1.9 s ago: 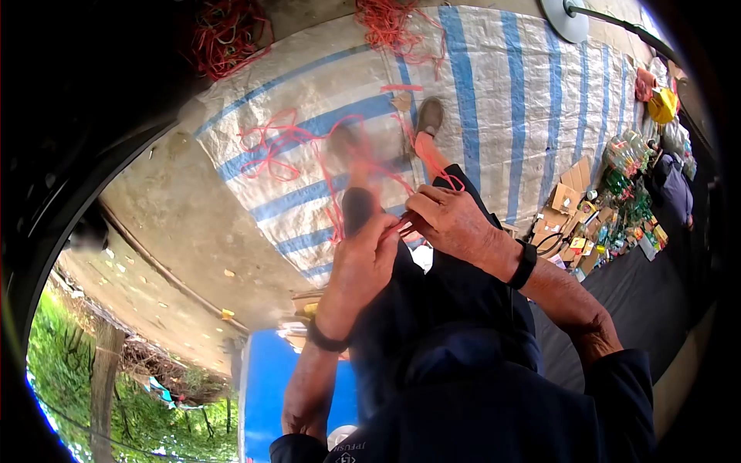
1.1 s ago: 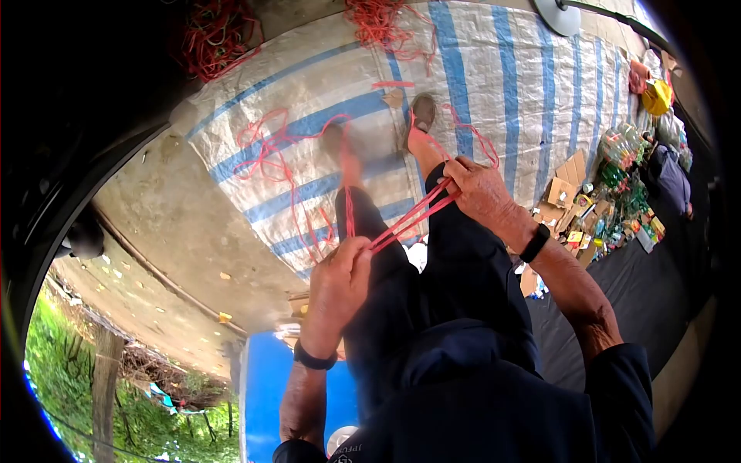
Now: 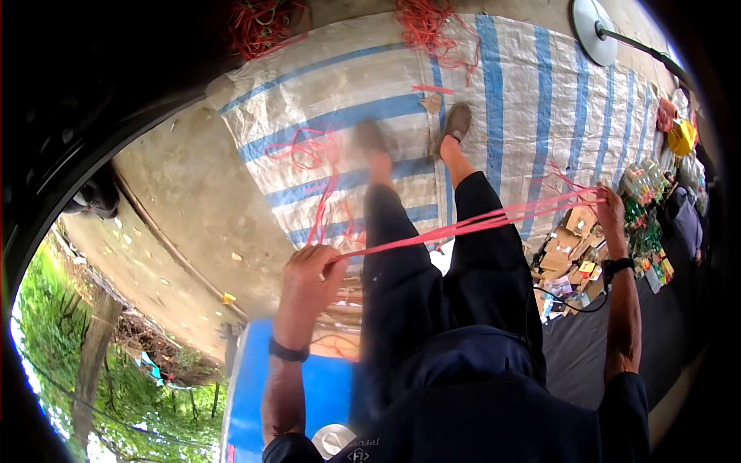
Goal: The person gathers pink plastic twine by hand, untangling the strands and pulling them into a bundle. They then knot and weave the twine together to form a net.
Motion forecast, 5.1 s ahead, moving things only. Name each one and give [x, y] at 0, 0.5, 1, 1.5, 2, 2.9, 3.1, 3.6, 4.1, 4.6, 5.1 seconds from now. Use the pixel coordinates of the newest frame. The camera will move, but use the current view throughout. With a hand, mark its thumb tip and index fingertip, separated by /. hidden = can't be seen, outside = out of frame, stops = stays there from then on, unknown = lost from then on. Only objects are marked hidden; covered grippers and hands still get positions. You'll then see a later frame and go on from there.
bundle of pink twine strands: [388, 245] [390, 256] [384, 239] [413, 272] [396, 269] [397, 258] [375, 263] [268, 339] [245, 221] [233, 243] [284, 191]
left hand: [343, 259]/[337, 259] [316, 267]/[311, 269] [369, 270]/[358, 280] [410, 274]/[406, 269] [366, 274]/[366, 269] [395, 264]/[398, 257] [378, 283]/[381, 282] [183, 397]/[192, 379] [134, 377]/[146, 384] [172, 385]/[178, 377] [255, 243]/[243, 235]
right hand: [599, 186]/[597, 179] [659, 218]/[659, 230] [564, 191]/[564, 155] [432, 271]/[428, 261] [440, 280]/[456, 274] [410, 276]/[418, 265] [398, 291]/[404, 277] [330, 302]/[329, 286] [342, 249]/[325, 219] [527, 133]/[525, 128] [498, 111]/[491, 104]

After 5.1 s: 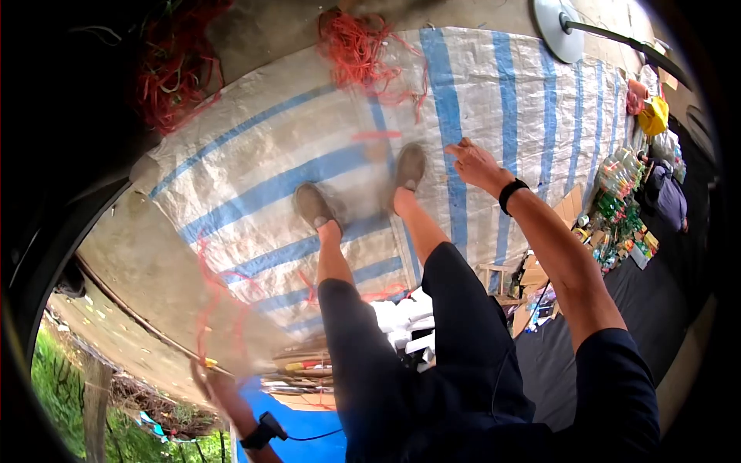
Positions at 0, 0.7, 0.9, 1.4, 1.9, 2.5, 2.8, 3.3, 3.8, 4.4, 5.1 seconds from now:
bundle of pink twine strands: [220, 307] [288, 228] [280, 241] [291, 266] [272, 270] [258, 277] [241, 264] [196, 261] [217, 230] [188, 219] [200, 200]
short pink twine strand: [424, 73] [427, 80] [433, 80] [391, 241] [406, 312] [540, 35] [503, 17] stops
left hand: [205, 372]/[193, 361] [313, 271]/[321, 264] [320, 272]/[330, 264] [379, 296]/[397, 291] [363, 307]/[376, 302] [276, 360]/[286, 344] [273, 331]/[282, 319] [266, 308]/[283, 298] [291, 261]/[307, 251] [229, 214]/[246, 199] [235, 187]/[248, 177]
right hand: [458, 160]/[448, 150] [419, 111]/[419, 109] [436, 122]/[438, 120] [399, 339]/[400, 334] [432, 332]/[431, 327] [652, 69]/[651, 62] [591, 80]/[594, 64] [368, 226]/[368, 219] [405, 125]/[410, 126] [291, 113]/[284, 108] [221, 105]/[222, 105]

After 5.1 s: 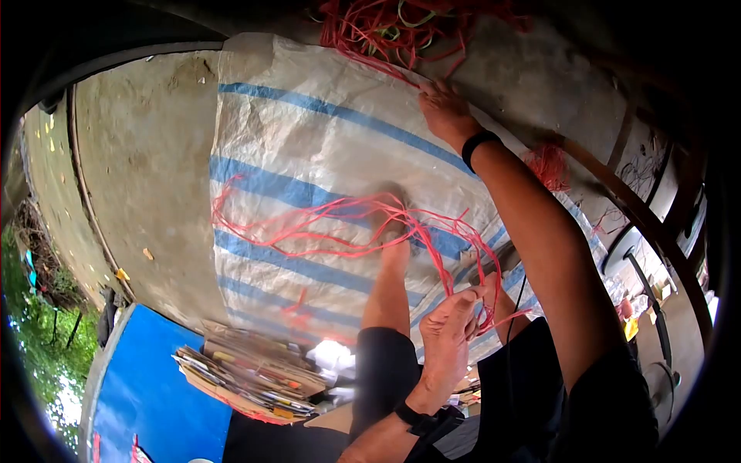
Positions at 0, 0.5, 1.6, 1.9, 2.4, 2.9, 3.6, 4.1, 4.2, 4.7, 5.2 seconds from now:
bundle of pink twine strands: [359, 218] [375, 232] [441, 462] [418, 444] [412, 423] [353, 443] [302, 423] outside outside outside outside
long pink twine length: [388, 67] [445, 176] [611, 313] [603, 401] [609, 399] hidden hidden hidden hidden hidden hidden
tangled green twine: [405, 21] [405, 21] outside [465, 2] [475, 8] outside outside outside outside outside outside
left hand: [468, 293]/[481, 289] [460, 294]/[471, 288] outside outside outside outside outside outside outside outside outside
right hand: [429, 103]/[425, 100] [474, 244]/[482, 241] [576, 377]/[579, 354] [664, 254]/[641, 256] [649, 254]/[630, 260] unknown

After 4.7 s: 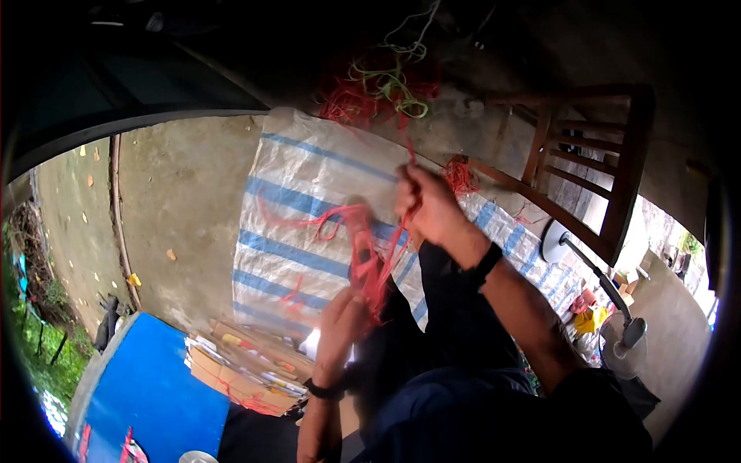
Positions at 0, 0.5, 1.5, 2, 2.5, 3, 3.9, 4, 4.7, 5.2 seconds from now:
bundle of pink twine strands: [357, 237] [320, 257] [308, 266] [338, 224] [347, 234] [352, 234] [351, 232] [347, 232] [291, 263] [313, 290]
long pink twine length: [409, 203] [408, 197] [429, 213] [367, 212] [375, 220] [377, 214] [384, 224] [379, 210] [382, 190] [342, 238]
tangled green twine: [394, 83] [409, 85] [399, 92] [383, 104] [388, 104] [382, 107] [403, 129] [401, 124] [424, 114] [374, 136]
left hand: [356, 293]/[367, 303] [301, 339]/[307, 345] [273, 334]/[275, 344] [348, 243]/[358, 239] [349, 257]/[359, 264] [358, 253]/[367, 258] [354, 267]/[361, 269] [344, 276]/[353, 278] [275, 325]/[284, 327] [326, 356]/[336, 356]
right hand: [410, 163]/[405, 172] [456, 114]/[447, 99] [440, 146]/[432, 157] [358, 237]/[352, 243] [377, 187]/[371, 199] [381, 166]/[385, 178] [430, 131]/[435, 136] [441, 121]/[445, 127] [528, 70]/[519, 68] [339, 197]/[334, 214]

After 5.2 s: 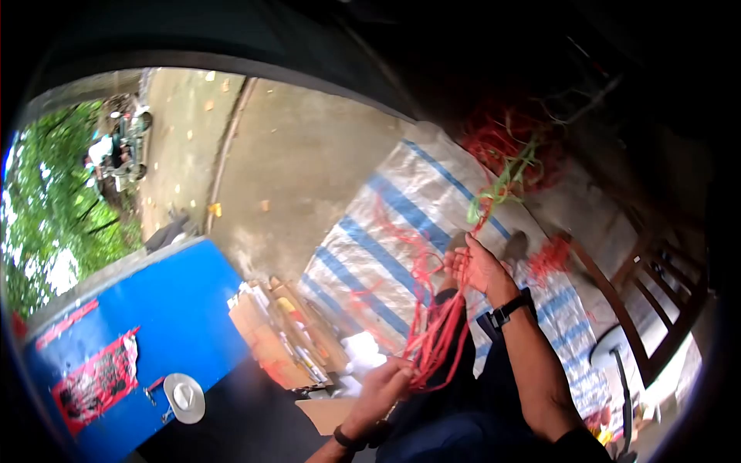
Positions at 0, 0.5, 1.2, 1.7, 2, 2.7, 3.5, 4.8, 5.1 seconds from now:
bundle of pink twine strands: [425, 307] [400, 306] [399, 296] [413, 280] [401, 281] [387, 278] [393, 278] [496, 340] [500, 352]
long pink twine length: [463, 272] [467, 283] [572, 269] [602, 260] [599, 274] [578, 286] [542, 329] [553, 405] [554, 423]
tangled green twine: [504, 185] [503, 183] [538, 155] [537, 163] stops
left hand: [408, 367]/[414, 370] [410, 381]/[420, 383] [352, 351]/[356, 350] [338, 336]/[342, 338] [324, 338]/[329, 332] [319, 335]/[319, 324] [363, 304]/[369, 308] [477, 358]/[480, 354] [489, 369]/[491, 365]
right hand: [468, 233]/[456, 245] [502, 226]/[497, 227] [627, 192]/[622, 198] [653, 204]/[649, 206] [657, 218]/[646, 214] [648, 228]/[639, 222] [595, 295]/[583, 297] [565, 402]/[563, 401] [563, 423]/[563, 419]

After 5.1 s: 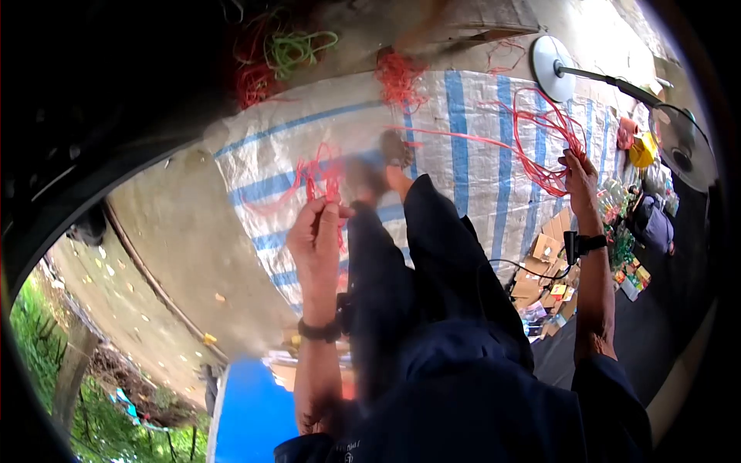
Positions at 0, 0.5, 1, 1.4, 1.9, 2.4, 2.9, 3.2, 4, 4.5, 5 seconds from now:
bundle of pink twine strands: [318, 179] [418, 177] [469, 197] [466, 198] [468, 189] [445, 186] [460, 178] [468, 176] [474, 177] [476, 180] [468, 182]
long pink twine length: [538, 156] [541, 181] [559, 206] [552, 216] [541, 231] [534, 261] [545, 253] [550, 240] [555, 238] [545, 242] [539, 242]
left hand: [332, 204]/[337, 198] [448, 211]/[449, 209] [482, 225]/[482, 225] [481, 228]/[482, 232] [493, 210]/[493, 216] [484, 197]/[484, 199] [486, 190]/[486, 191] [482, 187]/[486, 188] [473, 190]/[477, 192] [470, 193]/[473, 199] [463, 192]/[467, 193]
right hand: [568, 150]/[565, 149] [564, 181]/[554, 180] [584, 200]/[568, 193] [583, 211]/[570, 200] [577, 227]/[571, 219] [579, 246]/[576, 242] [597, 251]/[595, 246] [601, 250]/[599, 246] [601, 255]/[597, 253] [588, 256]/[582, 253] [583, 258]/[574, 254]

